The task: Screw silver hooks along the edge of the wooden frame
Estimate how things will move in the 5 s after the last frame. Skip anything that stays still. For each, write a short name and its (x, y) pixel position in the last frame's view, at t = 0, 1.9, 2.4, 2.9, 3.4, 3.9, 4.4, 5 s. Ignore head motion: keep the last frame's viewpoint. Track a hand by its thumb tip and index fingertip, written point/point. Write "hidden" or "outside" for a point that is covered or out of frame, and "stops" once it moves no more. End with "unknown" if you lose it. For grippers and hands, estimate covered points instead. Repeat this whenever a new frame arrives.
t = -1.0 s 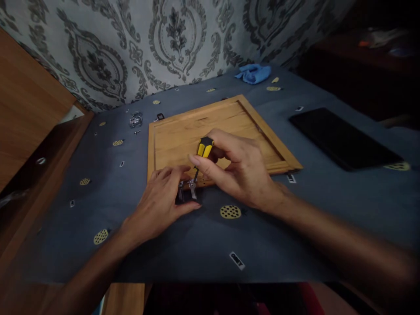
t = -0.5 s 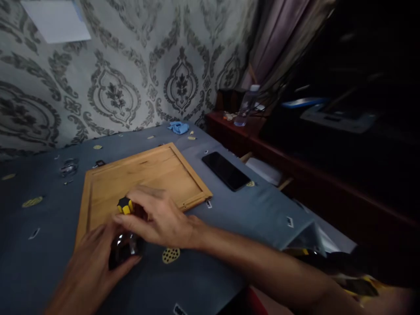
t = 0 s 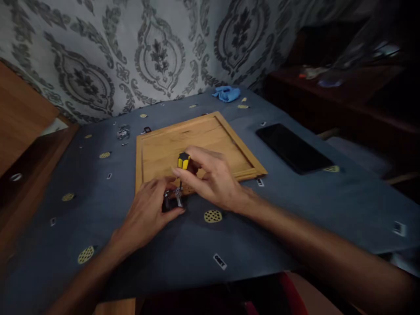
yellow and black screwdriver: (183, 165) (184, 162) (191, 159) (177, 167) (187, 161) (186, 164) (167, 170) (172, 163)
left hand: (178, 204)/(176, 186) (178, 203)/(175, 187) (186, 201)/(181, 180) (203, 199)/(198, 181) (181, 207)/(175, 181) (181, 207)/(175, 181) (179, 203)/(173, 185) (181, 201)/(173, 188)
right hand: (171, 168)/(190, 175) (173, 166)/(191, 172) (171, 164)/(188, 170) (168, 174)/(177, 171) (175, 164)/(190, 170) (174, 166)/(186, 174) (160, 178)/(181, 183) (159, 166)/(187, 174)

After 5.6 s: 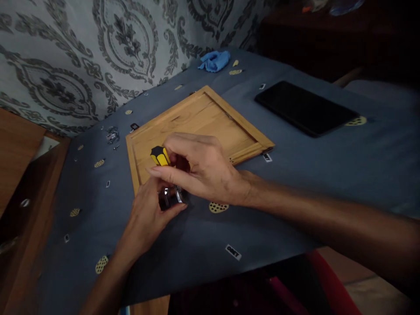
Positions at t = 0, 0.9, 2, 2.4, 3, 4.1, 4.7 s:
yellow and black screwdriver: (162, 160) (160, 162) (151, 175) (158, 154) (161, 158) (154, 167) (144, 175)
right hand: (147, 167)/(181, 172) (149, 168)/(182, 173) (146, 184)/(171, 181) (143, 166)/(184, 169) (150, 165)/(178, 168) (146, 178)/(176, 179) (139, 187)/(159, 189)

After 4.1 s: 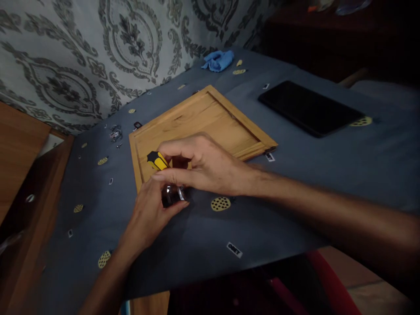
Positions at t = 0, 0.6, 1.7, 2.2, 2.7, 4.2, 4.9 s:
yellow and black screwdriver: (159, 163) (148, 171) (168, 178) (151, 170) (162, 172) (168, 178) (169, 171)
right hand: (150, 174)/(179, 176) (143, 183)/(163, 185) (165, 180)/(164, 178) (137, 176)/(164, 168) (154, 175)/(166, 171) (162, 185)/(165, 176) (163, 175)/(167, 173)

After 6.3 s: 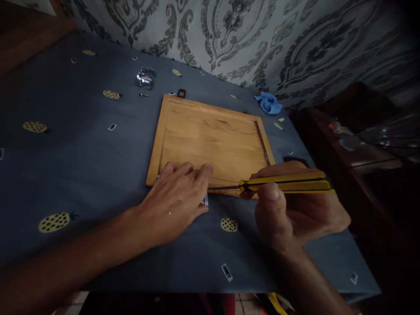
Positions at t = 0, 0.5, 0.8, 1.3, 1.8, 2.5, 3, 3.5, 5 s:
yellow and black screwdriver: (276, 184) (266, 183) (265, 177) (260, 179) (257, 179) (257, 179) (259, 185) (282, 177) (256, 180)
right hand: (257, 181)/(253, 182) (245, 181)/(247, 183) (250, 175)/(246, 176) (238, 181)/(240, 174) (227, 184)/(237, 184) (241, 184)/(236, 176) (234, 184)/(238, 181) (262, 175)/(257, 174) (227, 185)/(229, 187)

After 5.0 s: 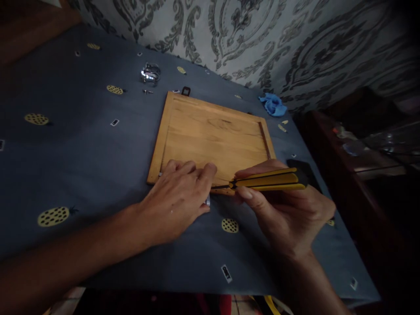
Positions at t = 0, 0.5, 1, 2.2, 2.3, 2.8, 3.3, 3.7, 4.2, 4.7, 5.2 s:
yellow and black screwdriver: (262, 181) (254, 178) (278, 159) (264, 163) (264, 161) (268, 170) (270, 174) (275, 180) (292, 167) (283, 167) (277, 172)
left hand: (206, 204)/(211, 180) (203, 199)/(211, 183) (199, 199)/(212, 174) (199, 197)/(207, 182) (198, 197)/(206, 182) (199, 196)/(206, 179) (201, 196)/(205, 183) (200, 196)/(204, 179) (200, 198)/(210, 169) (202, 197)/(210, 172) (201, 196)/(207, 181)
right hand: (231, 185)/(234, 187) (228, 184)/(236, 188) (258, 164)/(260, 180) (247, 171)/(268, 187) (248, 172)/(266, 187) (259, 182)/(264, 196) (255, 188)/(273, 197) (262, 186)/(278, 204) (276, 172)/(285, 191) (272, 172)/(281, 192) (262, 184)/(282, 202)

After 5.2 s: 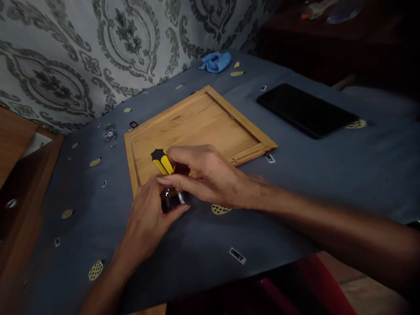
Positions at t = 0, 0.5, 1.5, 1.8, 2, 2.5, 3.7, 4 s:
yellow and black screwdriver: (163, 165) (180, 134) (168, 159) (180, 139) (179, 141) (174, 156) (171, 155) (169, 159)
left hand: (182, 199)/(173, 186) (184, 201)/(173, 179) (182, 200)/(174, 182) (185, 201)/(173, 178) (185, 202)/(173, 179) (184, 202)/(175, 178) (184, 201)/(173, 176) (184, 201)/(173, 181)
right hand: (158, 181)/(184, 181) (163, 150)/(180, 157) (160, 171)/(180, 178) (166, 151)/(179, 160) (166, 152)/(176, 160) (164, 166)/(172, 172) (159, 168)/(178, 174) (159, 170)/(178, 174)

